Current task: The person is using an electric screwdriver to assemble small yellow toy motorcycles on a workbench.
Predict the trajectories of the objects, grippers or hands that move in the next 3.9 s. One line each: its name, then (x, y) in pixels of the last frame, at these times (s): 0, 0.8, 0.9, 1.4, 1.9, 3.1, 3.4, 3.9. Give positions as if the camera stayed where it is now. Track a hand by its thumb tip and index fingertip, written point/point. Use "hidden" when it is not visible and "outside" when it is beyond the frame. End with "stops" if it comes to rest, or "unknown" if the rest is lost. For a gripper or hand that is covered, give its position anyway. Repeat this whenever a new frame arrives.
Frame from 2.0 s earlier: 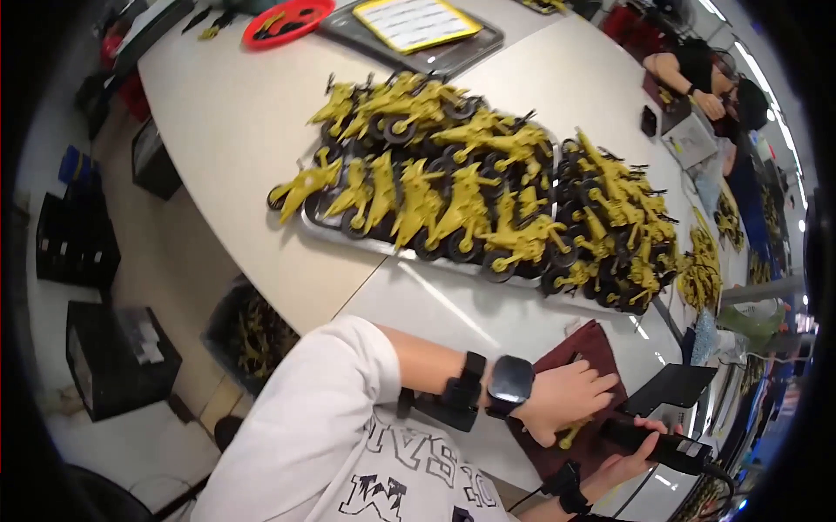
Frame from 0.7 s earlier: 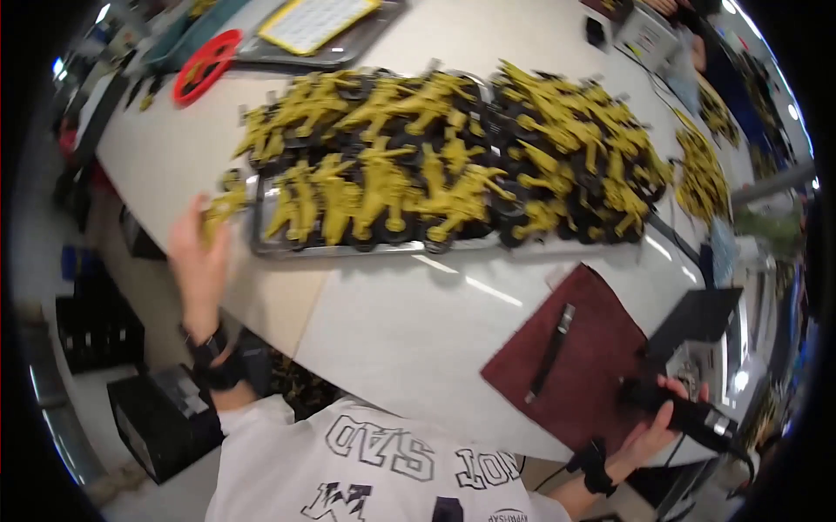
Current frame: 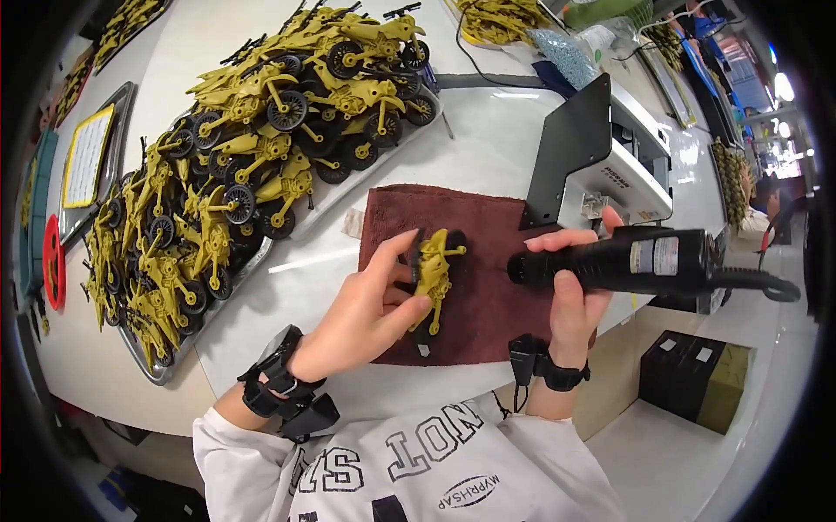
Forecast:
black electric screwdriver: (620, 261) (614, 269) (614, 272) (617, 265) (614, 271) (616, 262) (614, 264) (706, 290)
black utility knife: (419, 311) (419, 311) (419, 311) (414, 323) (395, 307) (413, 317) (403, 310) (403, 310)
left hand: (420, 302)/(412, 237) (409, 346)/(420, 244) (398, 354)/(406, 249) (421, 340)/(432, 244) (403, 346)/(409, 247) (428, 339)/(439, 245) (421, 333)/(443, 250) (420, 339)/(435, 253)
right hand: (556, 269)/(607, 203) (553, 267)/(621, 206) (556, 265)/(619, 207) (563, 257)/(621, 204) (564, 259)/(622, 209) (569, 252)/(623, 206) (562, 246)/(618, 203) (728, 301)/(732, 236)

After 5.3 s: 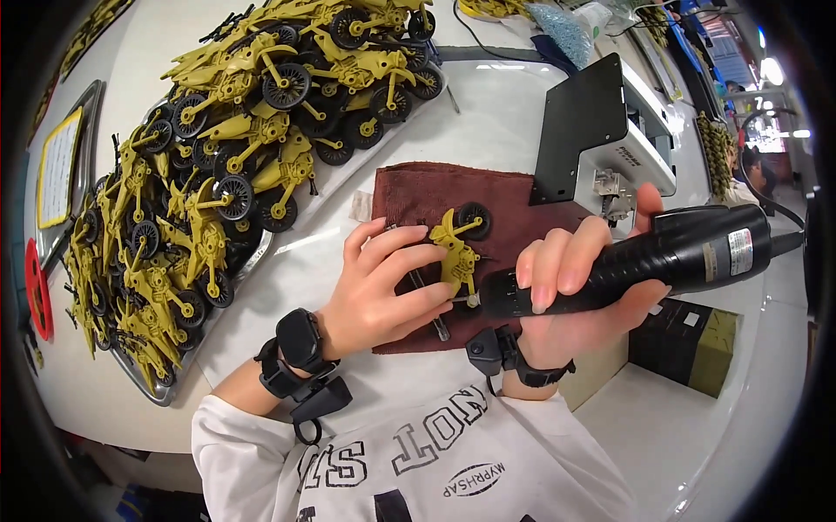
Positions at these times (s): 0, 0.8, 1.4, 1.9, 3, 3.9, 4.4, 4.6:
black electric screwdriver: (627, 269) (625, 286) (626, 300) (623, 343) (558, 396) (728, 225) (722, 212) (722, 215)
left hand: (434, 304)/(448, 289) (434, 294)/(442, 280) (433, 293)/(443, 280) (452, 327)/(465, 244) (437, 317)/(451, 239) (445, 333)/(445, 245) (436, 335)/(451, 241) (435, 333)/(449, 222)
right hand: (675, 296)/(649, 173) (672, 325)/(663, 202) (654, 367)/(664, 214) (589, 404)/(663, 257) (456, 378)/(519, 332) (717, 187)/(733, 171) (713, 178)/(723, 160) (713, 181)/(724, 163)

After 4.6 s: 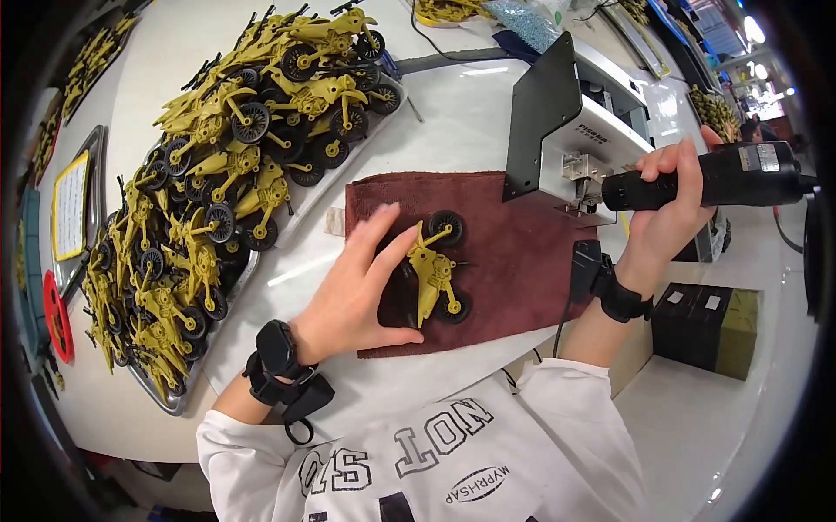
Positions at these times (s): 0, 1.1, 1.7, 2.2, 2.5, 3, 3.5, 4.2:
black electric screwdriver: (705, 180) (701, 174) (699, 173) (707, 167) (705, 167) (703, 169) (701, 178) (691, 196)
black utility knife: (404, 295) (400, 286) (371, 299) (350, 316) (394, 310) (404, 313) (414, 316) (414, 316)
left hand: (418, 336)/(414, 226) (356, 245)/(381, 229) (312, 278)/(327, 265) (284, 308)/(296, 294) (357, 271)/(361, 263) (426, 330)/(423, 224) (422, 332)/(433, 233) (428, 331)/(435, 262)

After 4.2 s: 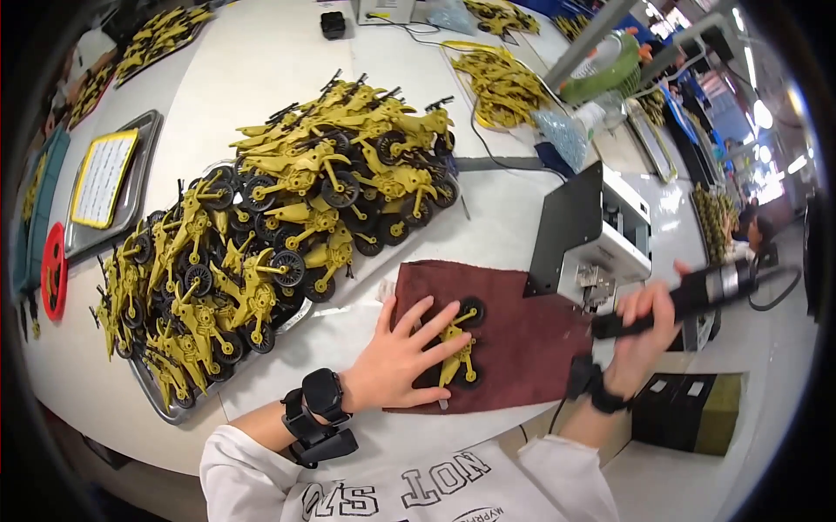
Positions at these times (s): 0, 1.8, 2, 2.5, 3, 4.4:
black electric screwdriver: (677, 300) (577, 412) (578, 405) (569, 407) (558, 407) (698, 321)
right hand: (665, 295)/(682, 263) (535, 438)/(566, 367) (534, 437)/(572, 369) (514, 431)/(561, 372) (517, 433)/(550, 383) (714, 308)/(716, 282)

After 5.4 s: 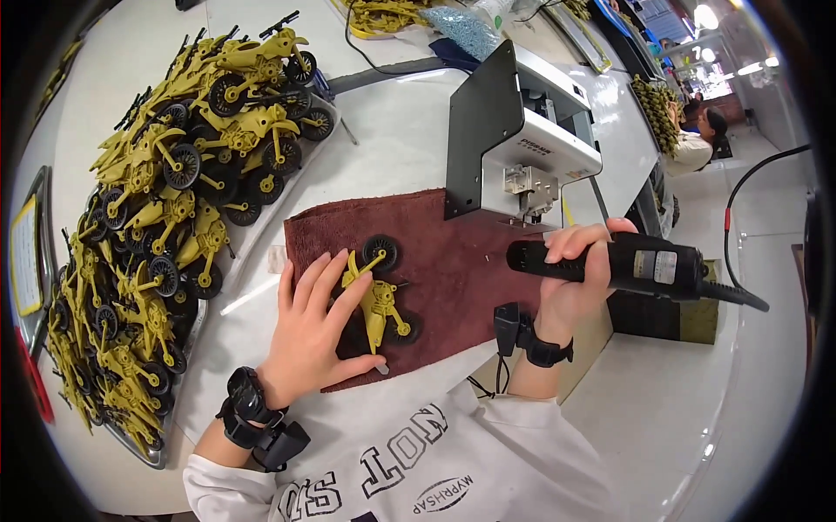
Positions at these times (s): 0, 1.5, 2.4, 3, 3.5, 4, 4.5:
black electric screwdriver: (610, 264) (519, 333) (547, 324) (511, 301) (493, 301) (590, 300) (654, 203)
right hand: (601, 245)/(615, 216) (576, 354)/(565, 271) (563, 337)/(570, 247) (490, 314)/(505, 205) (437, 340)/(484, 239) (631, 333)/(637, 236) (682, 186)/(662, 152)

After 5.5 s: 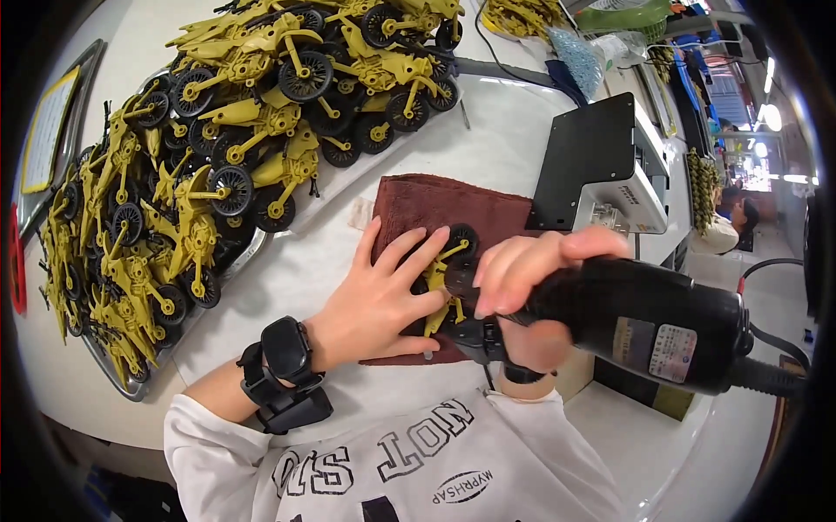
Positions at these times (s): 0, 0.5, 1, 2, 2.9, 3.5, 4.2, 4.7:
black electric screwdriver: (607, 311) (601, 317) (715, 278) (635, 269) (637, 352) (628, 284) (622, 287) (627, 292)
yellow toy motorcycle: (440, 281) (434, 282) (443, 282) (446, 284) (458, 293) (210, 479) (68, 293) (62, 290)
left hand: (431, 342)/(442, 298) (426, 339)/(437, 297) (432, 345)/(444, 290) (433, 343)/(450, 290) (442, 346)/(461, 299) (248, 516)/(175, 465) (67, 317)/(57, 311) (61, 312)/(59, 304)
right hand: (554, 358)/(590, 231) (488, 355)/(532, 260) (738, 264)/(735, 242) (648, 296)/(650, 192) (652, 368)/(683, 316) (616, 278)/(643, 235) (599, 282)/(630, 237) (605, 282)/(633, 243)

